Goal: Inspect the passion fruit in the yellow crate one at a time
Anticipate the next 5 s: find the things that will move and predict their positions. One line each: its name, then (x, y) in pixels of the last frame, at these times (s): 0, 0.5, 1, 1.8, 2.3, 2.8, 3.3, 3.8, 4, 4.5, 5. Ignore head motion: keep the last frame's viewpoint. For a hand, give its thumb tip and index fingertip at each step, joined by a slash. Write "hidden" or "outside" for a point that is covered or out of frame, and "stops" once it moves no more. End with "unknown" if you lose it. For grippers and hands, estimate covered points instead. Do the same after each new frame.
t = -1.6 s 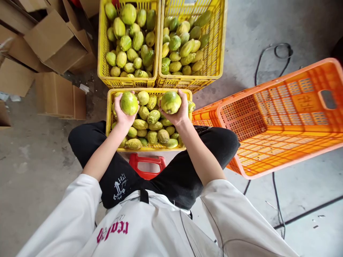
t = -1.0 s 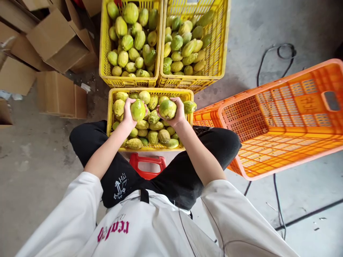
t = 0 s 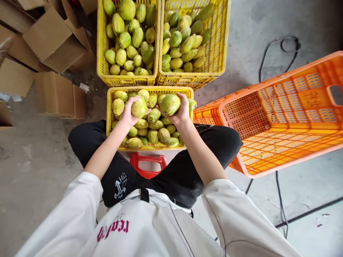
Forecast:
smooth green-yellow passion fruit: (139, 107) (138, 110) (138, 112) (133, 107) (138, 110) (139, 114) (140, 113) (135, 103) (139, 109) stops
large green passion fruit: (170, 104) (168, 108) (166, 110) (168, 100) (163, 106) (163, 112) (163, 112) (166, 98) (163, 104) (164, 110) (164, 112)
left hand: (137, 96)/(138, 95) (132, 94)/(142, 95) (131, 90)/(142, 96) (129, 92)/(130, 95) (129, 92)/(143, 93) (134, 95)/(143, 100) (135, 92)/(143, 94) (132, 90)/(134, 91) (138, 93)/(139, 96) (135, 88)/(145, 94) (131, 88)/(143, 93)
right hand: (175, 82)/(172, 94) (173, 83)/(168, 92) (165, 88)/(165, 97) (175, 79)/(172, 92) (172, 82)/(165, 93) (165, 94)/(163, 99) (164, 91)/(162, 99) (171, 82)/(168, 90) (166, 85)/(167, 93) (168, 93)/(163, 98) (165, 90)/(163, 97)

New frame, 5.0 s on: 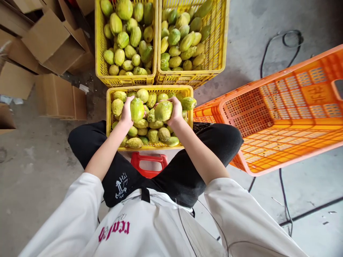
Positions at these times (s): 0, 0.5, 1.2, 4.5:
smooth green-yellow passion fruit: (137, 109) (135, 98) (133, 104) (142, 112)
large green passion fruit: (163, 111) (160, 102) (164, 102) (159, 111)
left hand: (129, 88)/(141, 93) (127, 90)/(132, 86) (131, 90)/(135, 92) (148, 96)/(143, 102)
right hand: (164, 89)/(162, 96) (164, 84)/(161, 93) (166, 82)/(161, 93) (152, 96)/(155, 99)

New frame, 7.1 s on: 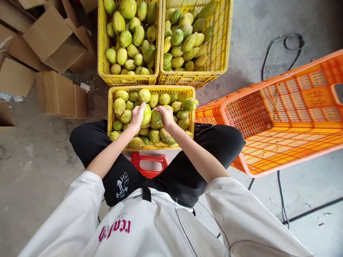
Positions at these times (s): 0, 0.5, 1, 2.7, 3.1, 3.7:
large green passion fruit: (157, 118) (157, 119) (159, 117) hidden (161, 112) (158, 111)

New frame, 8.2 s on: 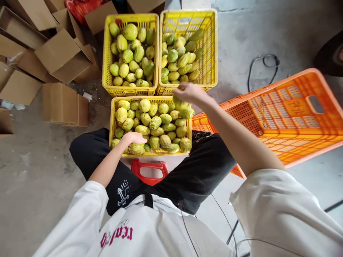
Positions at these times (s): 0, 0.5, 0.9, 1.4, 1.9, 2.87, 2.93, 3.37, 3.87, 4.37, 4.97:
smooth green-yellow passion fruit: hidden hidden (143, 108) (117, 81) stops
yellow passion fruit: (143, 130) (143, 130) (143, 130) (143, 130) (143, 130) (143, 130) (143, 130) (148, 137) (150, 127) (140, 142) (141, 142)
wrinkled yellow-green passion fruit: (165, 141) (165, 141) hidden hidden hidden hidden hidden (162, 139) (167, 128) (176, 133) (158, 137)
right hand: (168, 93)/(174, 95) (160, 154)/(158, 152) (156, 145)/(155, 146) (155, 148)/(153, 149) (163, 141)/(160, 139) (160, 148)/(157, 138) (160, 147)/(157, 138) (158, 145)/(156, 140) (165, 116)/(160, 118) (176, 121)/(160, 120) (161, 126)/(151, 130)

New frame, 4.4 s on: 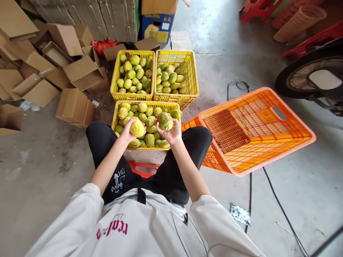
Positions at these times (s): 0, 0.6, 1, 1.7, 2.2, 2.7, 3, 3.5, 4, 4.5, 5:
wrinkled yellow-green passion fruit: (166, 121) (152, 128) (155, 131) (154, 126) (156, 128) (157, 129) (157, 129) (156, 130) (157, 128) (160, 126) (156, 124)
left hand: (139, 114)/(139, 121) (138, 115)/(147, 122) (144, 120)/(149, 123) (139, 118)/(143, 118) stops
right hand: (165, 112)/(154, 114) (155, 120)/(147, 125) (153, 120)/(147, 126) (157, 121)/(154, 121) (158, 123)/(152, 121) (157, 120)/(154, 119) (159, 117)/(156, 119) (158, 118)/(155, 121) (161, 120)/(156, 117) (164, 117)/(159, 116) (159, 118)/(153, 115)

